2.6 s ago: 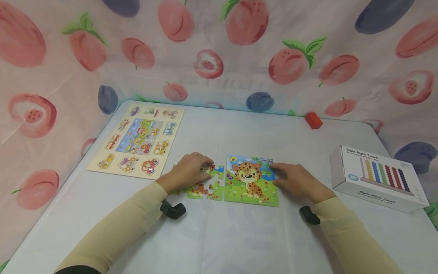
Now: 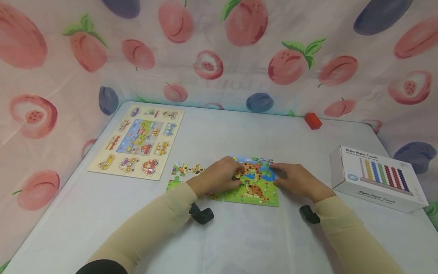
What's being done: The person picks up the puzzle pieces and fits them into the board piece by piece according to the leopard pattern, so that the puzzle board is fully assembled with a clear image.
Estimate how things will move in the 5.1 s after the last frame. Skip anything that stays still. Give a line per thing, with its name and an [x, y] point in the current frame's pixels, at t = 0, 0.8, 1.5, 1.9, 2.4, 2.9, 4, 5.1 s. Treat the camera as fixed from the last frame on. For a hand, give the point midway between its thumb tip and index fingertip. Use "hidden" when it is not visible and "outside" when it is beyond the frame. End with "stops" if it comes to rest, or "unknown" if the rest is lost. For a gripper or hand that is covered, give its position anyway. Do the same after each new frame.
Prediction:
blue and green puzzle piece with leopard spots: [249, 172] [264, 174] stops
left hand: [244, 177] [257, 179] [260, 179] [261, 179] [262, 178] [262, 179] [230, 171] [201, 172]

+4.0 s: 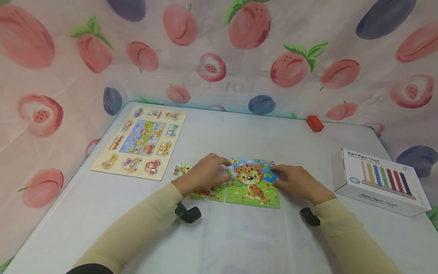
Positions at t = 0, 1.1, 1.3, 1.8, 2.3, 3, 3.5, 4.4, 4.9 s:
puzzle piece with leopard face: hidden [199, 171] [199, 171] [198, 171] [199, 171] [205, 171] [219, 173] [237, 178] [246, 176]
left hand: [232, 172] [203, 172] [200, 172] [198, 174] [199, 174] [204, 174] [218, 175] [236, 178] [242, 179]

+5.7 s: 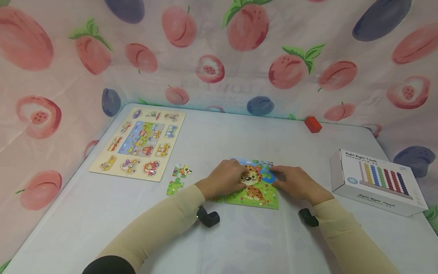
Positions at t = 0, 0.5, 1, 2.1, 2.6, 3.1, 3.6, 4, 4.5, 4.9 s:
left hand: [247, 180] [250, 180] [251, 181] [253, 181] [254, 181] [258, 180] [253, 180] [249, 179] stops

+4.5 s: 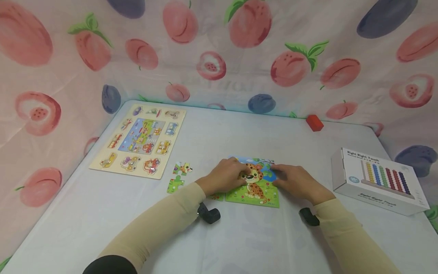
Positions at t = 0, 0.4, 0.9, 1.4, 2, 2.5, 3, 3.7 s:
left hand: [250, 179] [250, 178] [251, 178] [240, 174] [214, 171] [194, 169] [184, 167] [180, 166]

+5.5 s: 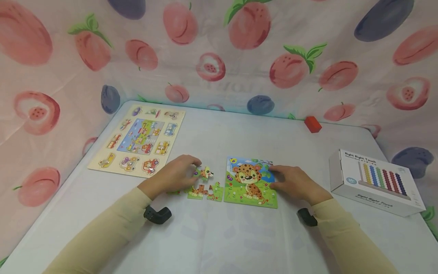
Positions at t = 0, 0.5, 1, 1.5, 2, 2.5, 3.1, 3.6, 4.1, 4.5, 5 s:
green puzzle piece with leopard cheek: [204, 174] [217, 177] [224, 179] [232, 178] [236, 178] stops
left hand: [201, 172] [212, 175] [219, 176] [228, 177] [232, 178] [234, 176] stops

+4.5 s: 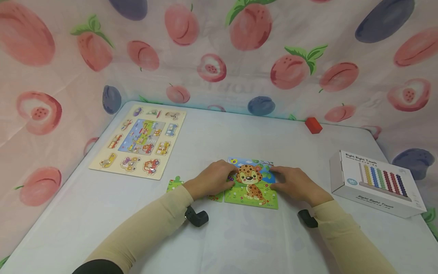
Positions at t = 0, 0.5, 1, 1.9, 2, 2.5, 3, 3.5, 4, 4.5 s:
left hand: [237, 177] [238, 178] [230, 175] [201, 173] [198, 173] [185, 176] [179, 181] [178, 183] stops

